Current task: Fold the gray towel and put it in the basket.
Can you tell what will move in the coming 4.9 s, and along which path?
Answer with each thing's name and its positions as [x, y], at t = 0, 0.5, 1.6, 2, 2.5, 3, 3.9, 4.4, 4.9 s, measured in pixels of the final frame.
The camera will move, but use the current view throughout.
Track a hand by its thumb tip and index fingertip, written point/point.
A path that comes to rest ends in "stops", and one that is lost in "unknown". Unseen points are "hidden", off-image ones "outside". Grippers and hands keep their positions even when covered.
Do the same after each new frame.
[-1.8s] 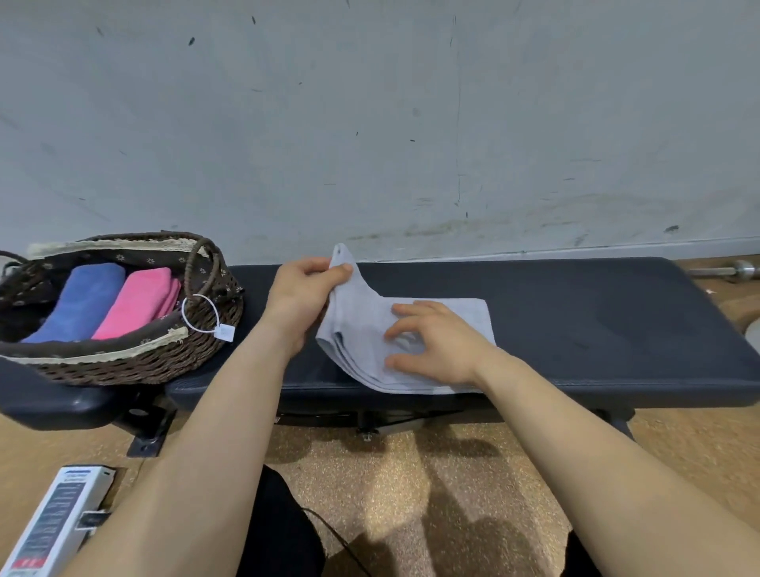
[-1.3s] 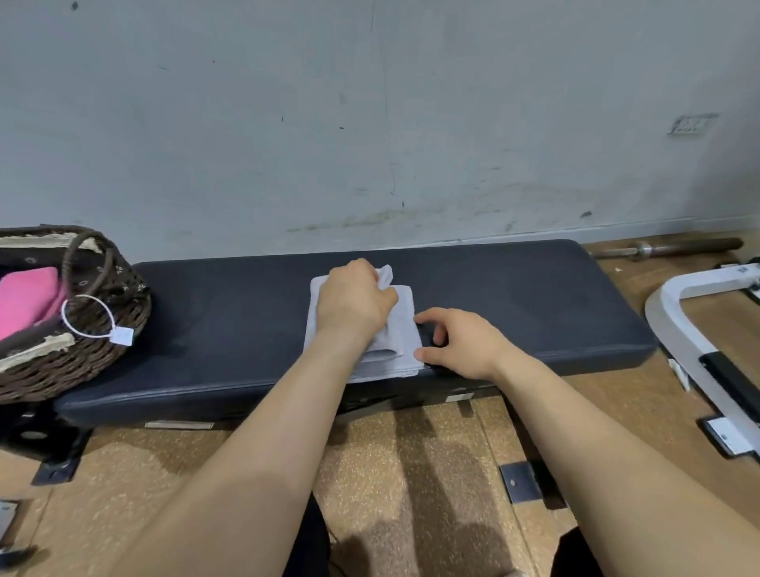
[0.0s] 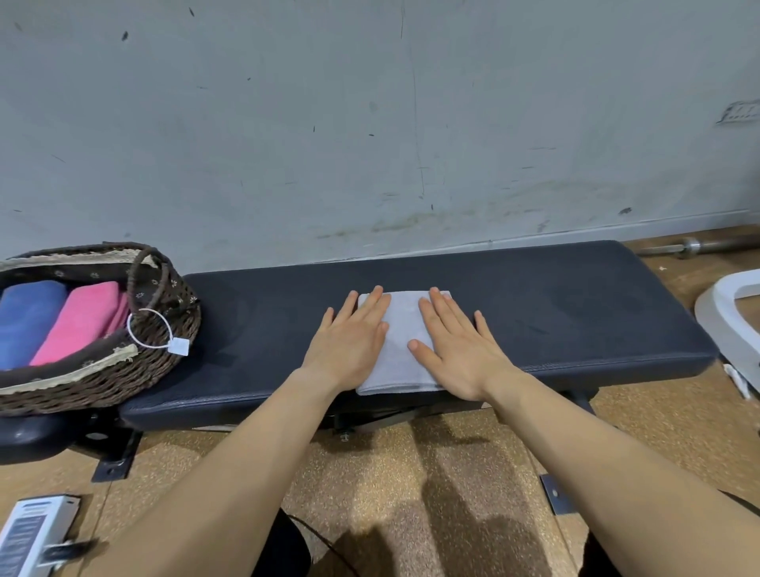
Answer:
light gray towel: [404, 340] [404, 340] [382, 340] [381, 338] [384, 343] [388, 359] [387, 360] [402, 355] [395, 362]
left hand: [383, 322]/[385, 291] [377, 325]/[345, 332] [346, 308]/[336, 306] [339, 313]/[336, 306] [339, 345]/[336, 336] [342, 387]/[339, 365] [369, 290]/[361, 322] [379, 330]/[379, 323] [380, 329]/[379, 326]
right hand: [414, 339]/[425, 297] [425, 326]/[429, 286] [420, 317]/[421, 309] [423, 317]/[422, 307] [434, 333]/[428, 320] [438, 323]/[432, 337] [410, 336]/[428, 339] [424, 315]/[429, 314] [407, 303]/[409, 316]

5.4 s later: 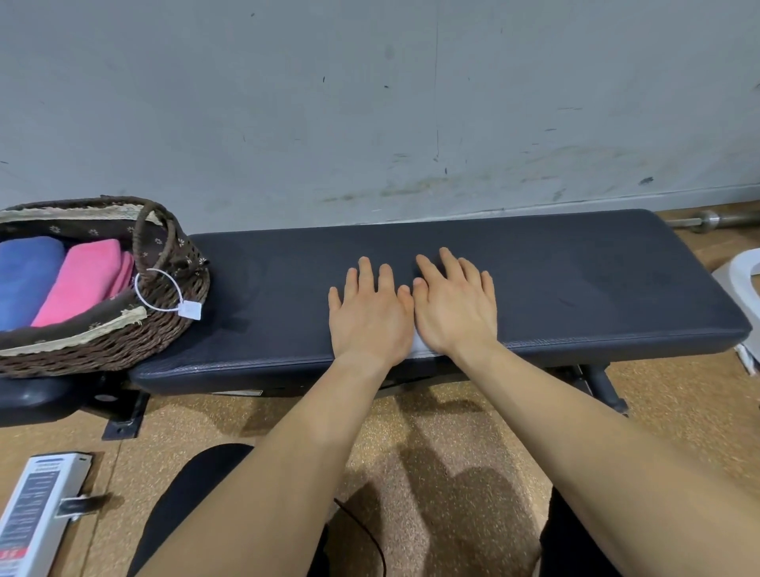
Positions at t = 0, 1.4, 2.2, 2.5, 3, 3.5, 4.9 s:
light gray towel: [418, 343] [408, 338] [394, 352] [253, 287] [80, 223] [145, 254] [139, 282]
left hand: [399, 284]/[382, 261] [389, 297]/[383, 275] [390, 341]/[352, 322] [195, 279]/[166, 274] outside/[23, 250] [90, 259]/[111, 263] [78, 322]/[98, 263]
right hand: [423, 278]/[422, 257] [410, 283]/[414, 277] [387, 339]/[405, 327] [246, 280]/[270, 250] [36, 169]/[24, 140] [101, 218]/[82, 194] [105, 312]/[121, 270]

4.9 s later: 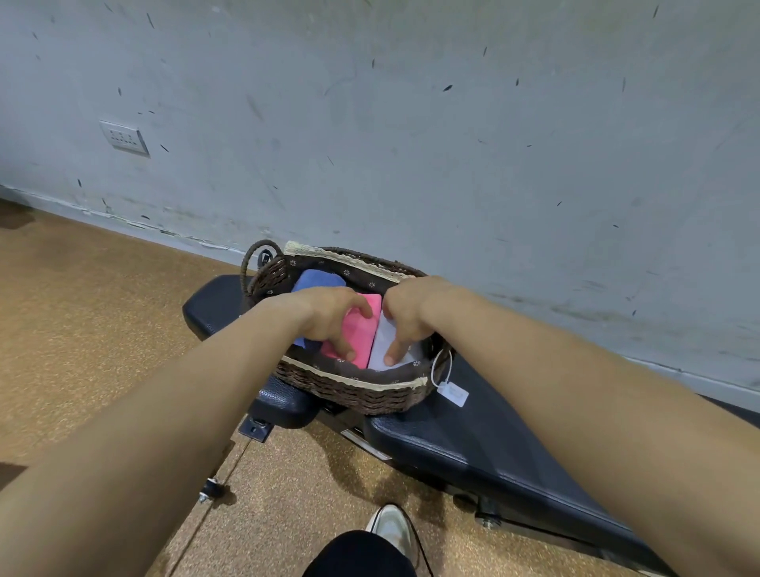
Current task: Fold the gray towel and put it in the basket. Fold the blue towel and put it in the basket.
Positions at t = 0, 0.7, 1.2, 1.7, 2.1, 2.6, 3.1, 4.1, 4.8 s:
light gray towel: [392, 338] [391, 341] [395, 318] stops
left hand: [352, 359]/[371, 311] [359, 337]/[365, 299] [416, 326]/[408, 296] [684, 454]/[659, 378] [697, 403]/[691, 360] [666, 368]/[637, 341] outside unknown
right hand: [384, 363]/[406, 333] [372, 352]/[400, 329] [519, 322]/[520, 290] outside outside outside outside unknown

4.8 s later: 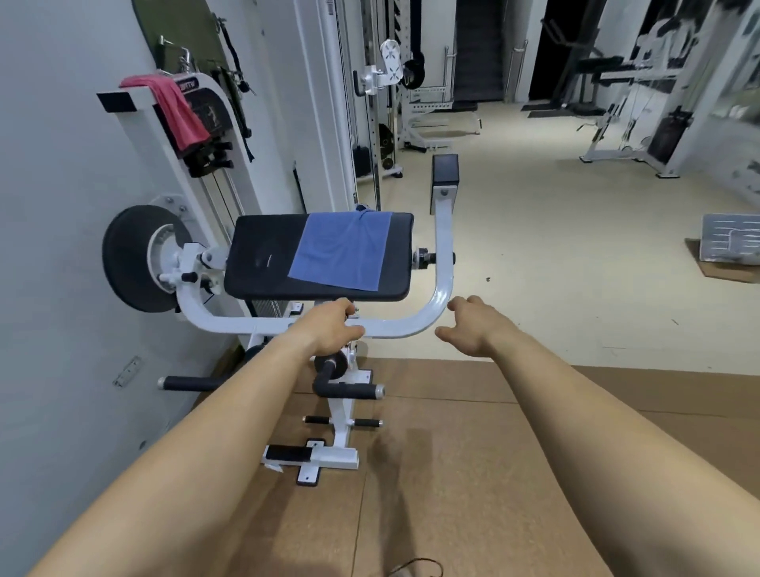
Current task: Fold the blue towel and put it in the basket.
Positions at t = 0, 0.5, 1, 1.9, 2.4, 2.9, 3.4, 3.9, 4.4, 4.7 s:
blue towel: [343, 249] [343, 249] [343, 249] [350, 244] [343, 242] [342, 263] [265, 369] outside outside outside
left hand: [363, 328]/[352, 308] [354, 260]/[343, 254] [344, 235]/[334, 231] [339, 238]/[339, 237] [314, 231]/[316, 228] [293, 236]/[295, 234] [190, 377]/[193, 374] outside unknown
right hand: [440, 327]/[452, 304] [406, 247]/[413, 239] [379, 220]/[379, 211] [364, 213]/[363, 217] [363, 220]/[368, 218] [351, 224]/[352, 219] [271, 319]/[267, 306] outside unknown

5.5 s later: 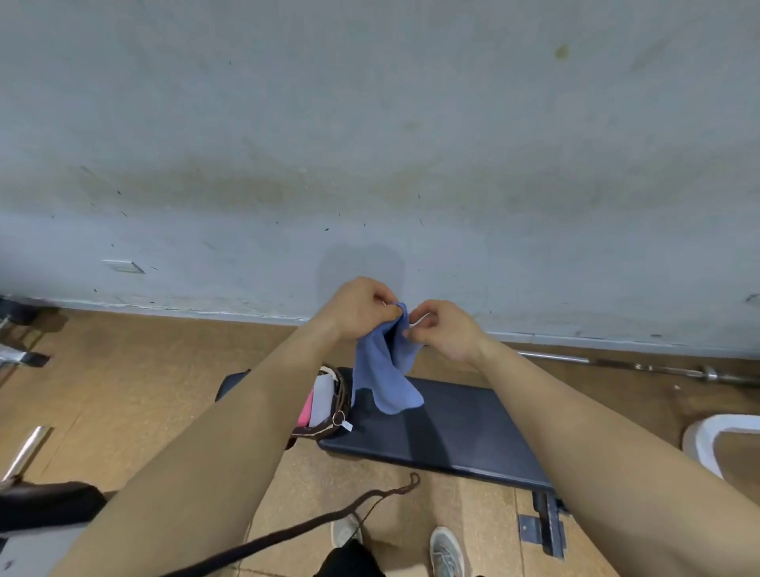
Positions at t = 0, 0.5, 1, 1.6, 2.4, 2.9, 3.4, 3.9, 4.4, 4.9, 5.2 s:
blue towel: [386, 363] [348, 363] [368, 397] [438, 419] [438, 472] [449, 433] [452, 439] [452, 439] [452, 439] [452, 431] [468, 440]
left hand: [396, 309]/[397, 313] [375, 320]/[366, 330] [392, 347]/[382, 355] [388, 391]/[372, 394] [414, 409]/[401, 417] [418, 370]/[410, 373] [405, 408]/[402, 391] [398, 434]/[388, 409] [449, 426]/[450, 412] [532, 429]/[557, 418] [539, 410]/[538, 410]
right hand: [410, 336]/[411, 327] [373, 346]/[381, 353] [406, 382]/[421, 397] [504, 413]/[540, 435] [519, 428]/[520, 429] [495, 387]/[497, 392] [462, 422]/[471, 406] [425, 445]/[431, 420] [501, 450]/[506, 438] [548, 449]/[551, 453] [555, 450]/[558, 453]

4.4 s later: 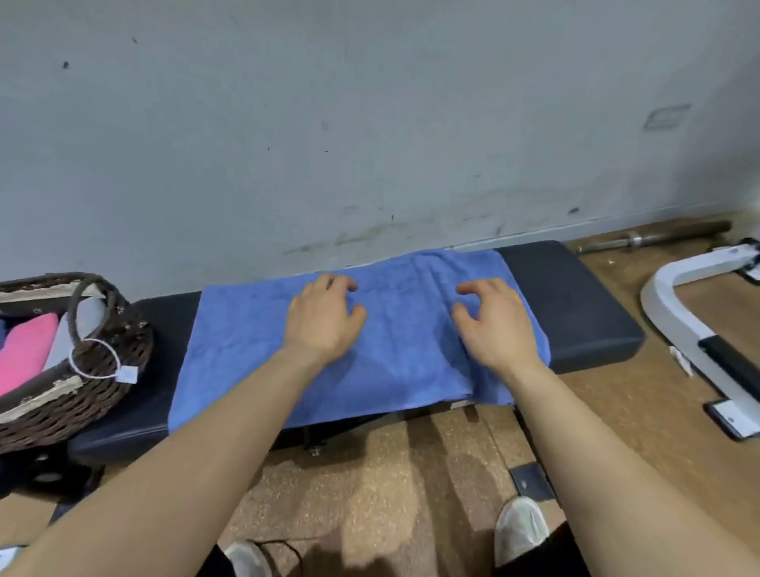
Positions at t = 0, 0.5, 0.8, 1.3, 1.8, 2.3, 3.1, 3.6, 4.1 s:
blue towel: [366, 339] [368, 333] [401, 342] [400, 346] [402, 337] [402, 337] [402, 337] [416, 328] [439, 325]
left hand: [354, 306]/[351, 286] [493, 286]/[523, 255] [494, 252]/[492, 247] [484, 250]/[488, 249] [497, 238]/[512, 210] [344, 303]/[344, 280] [209, 340]/[192, 327] [219, 329]/[228, 317] [239, 312]/[250, 294]
right hand: [458, 307]/[459, 290] [529, 293]/[536, 297] [540, 291]/[545, 295] [548, 282]/[557, 299] [575, 288]/[581, 278] [423, 295]/[423, 283] [250, 343]/[242, 338] [212, 367]/[230, 346] [286, 330]/[292, 347]

